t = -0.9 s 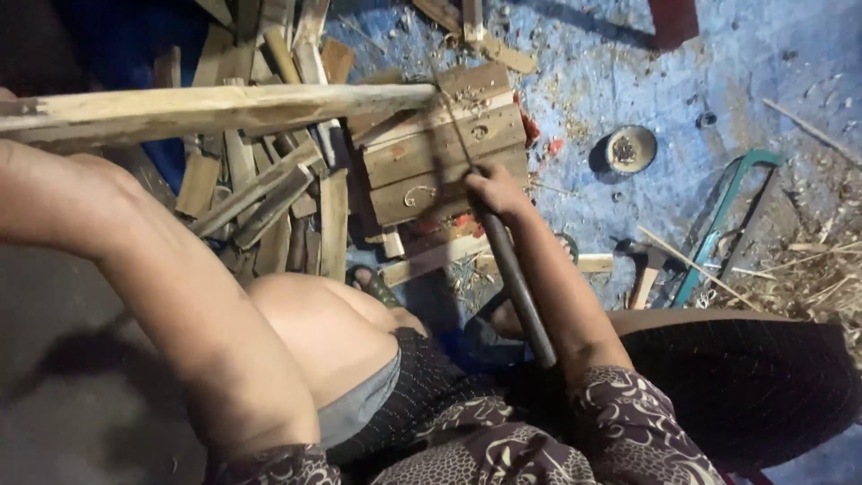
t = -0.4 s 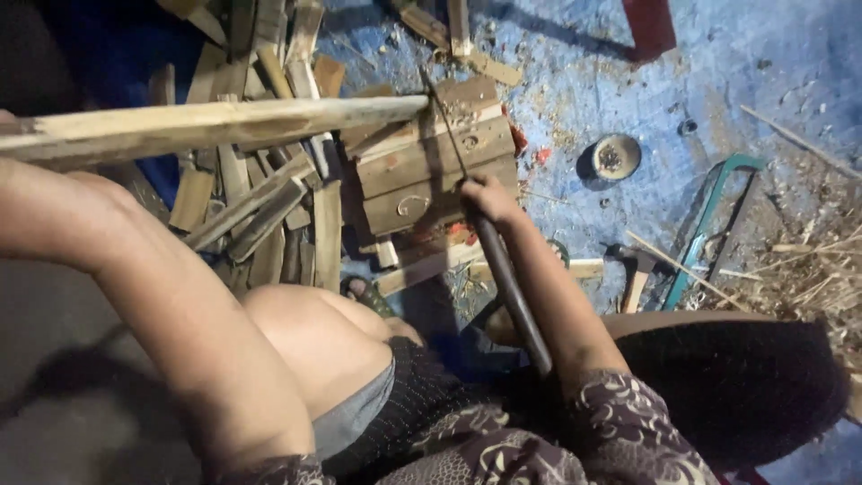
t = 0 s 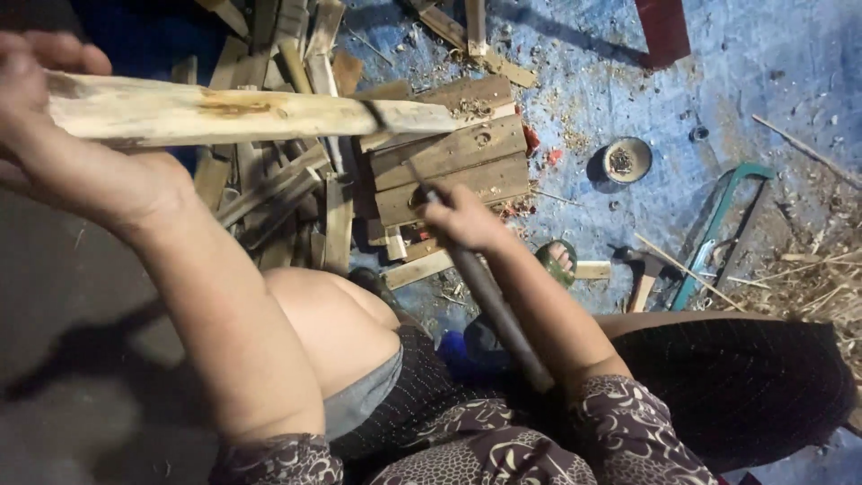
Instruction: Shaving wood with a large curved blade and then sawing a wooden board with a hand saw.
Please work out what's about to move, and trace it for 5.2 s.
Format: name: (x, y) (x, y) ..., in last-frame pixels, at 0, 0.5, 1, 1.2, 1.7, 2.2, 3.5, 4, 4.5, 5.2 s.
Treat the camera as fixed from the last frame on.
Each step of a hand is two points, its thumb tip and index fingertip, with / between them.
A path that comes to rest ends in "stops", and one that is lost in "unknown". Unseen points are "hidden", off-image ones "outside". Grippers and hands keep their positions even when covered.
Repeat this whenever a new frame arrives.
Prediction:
long tapered pale wooden stick: (215, 116) (204, 117) (253, 122) (258, 136) (266, 119) (204, 137) (206, 135) (188, 173) (200, 189) (191, 183)
large curved blade with long dark handle: (455, 245) (475, 233) (432, 245) (444, 246) (479, 245) (488, 243) (434, 250) (479, 249) (476, 251) (466, 250)
left hand: (18, 83)/(23, 48) (28, 80)/(2, 48) (70, 141)/(135, 54) (105, 167)/(175, 78) (163, 93)/(183, 55) (136, 160)/(172, 96) outside (16, 208)/(20, 156) outside/(23, 196) (6, 228)/(25, 155)
right hand: (423, 217)/(414, 209) (450, 196)/(444, 195) (418, 262)/(419, 257) (430, 262)/(429, 255) (454, 226)/(453, 226) (467, 219)/(459, 213) (424, 276)/(413, 262) (459, 250)/(446, 238) (453, 243)/(442, 234) (452, 248)/(437, 240)

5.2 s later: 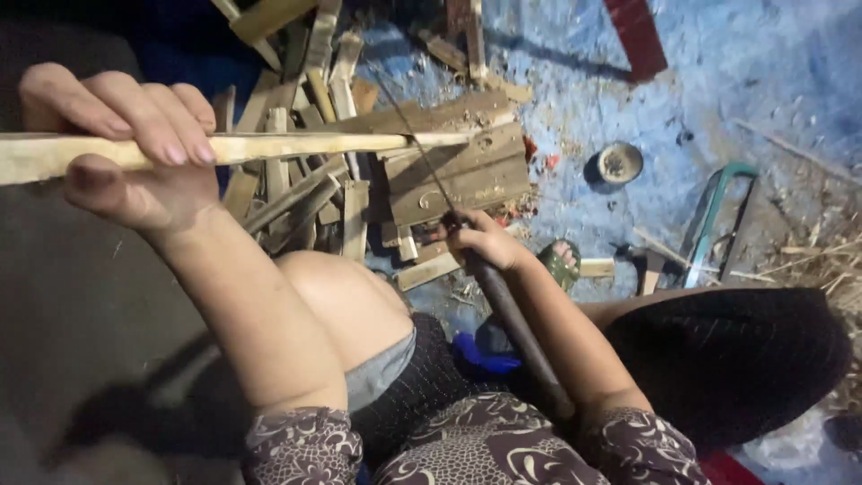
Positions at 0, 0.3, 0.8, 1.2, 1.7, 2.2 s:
long tapered pale wooden stick: (229, 148) (221, 115) (230, 135) (222, 135) (199, 139) (220, 147)
large curved blade with long dark handle: (469, 242) (432, 250) (452, 252) (443, 253) (444, 255) (465, 249)
left hand: (85, 170)/(99, 119) (99, 84)/(71, 54) (117, 98)/(113, 88) (104, 101)/(95, 90) (122, 101)/(101, 95) (162, 117)/(144, 110)
right hand: (455, 240)/(441, 234) (439, 278)/(419, 263) (444, 259)/(426, 247) (441, 273)/(424, 264) (441, 282)/(420, 274) (451, 263)/(432, 253)

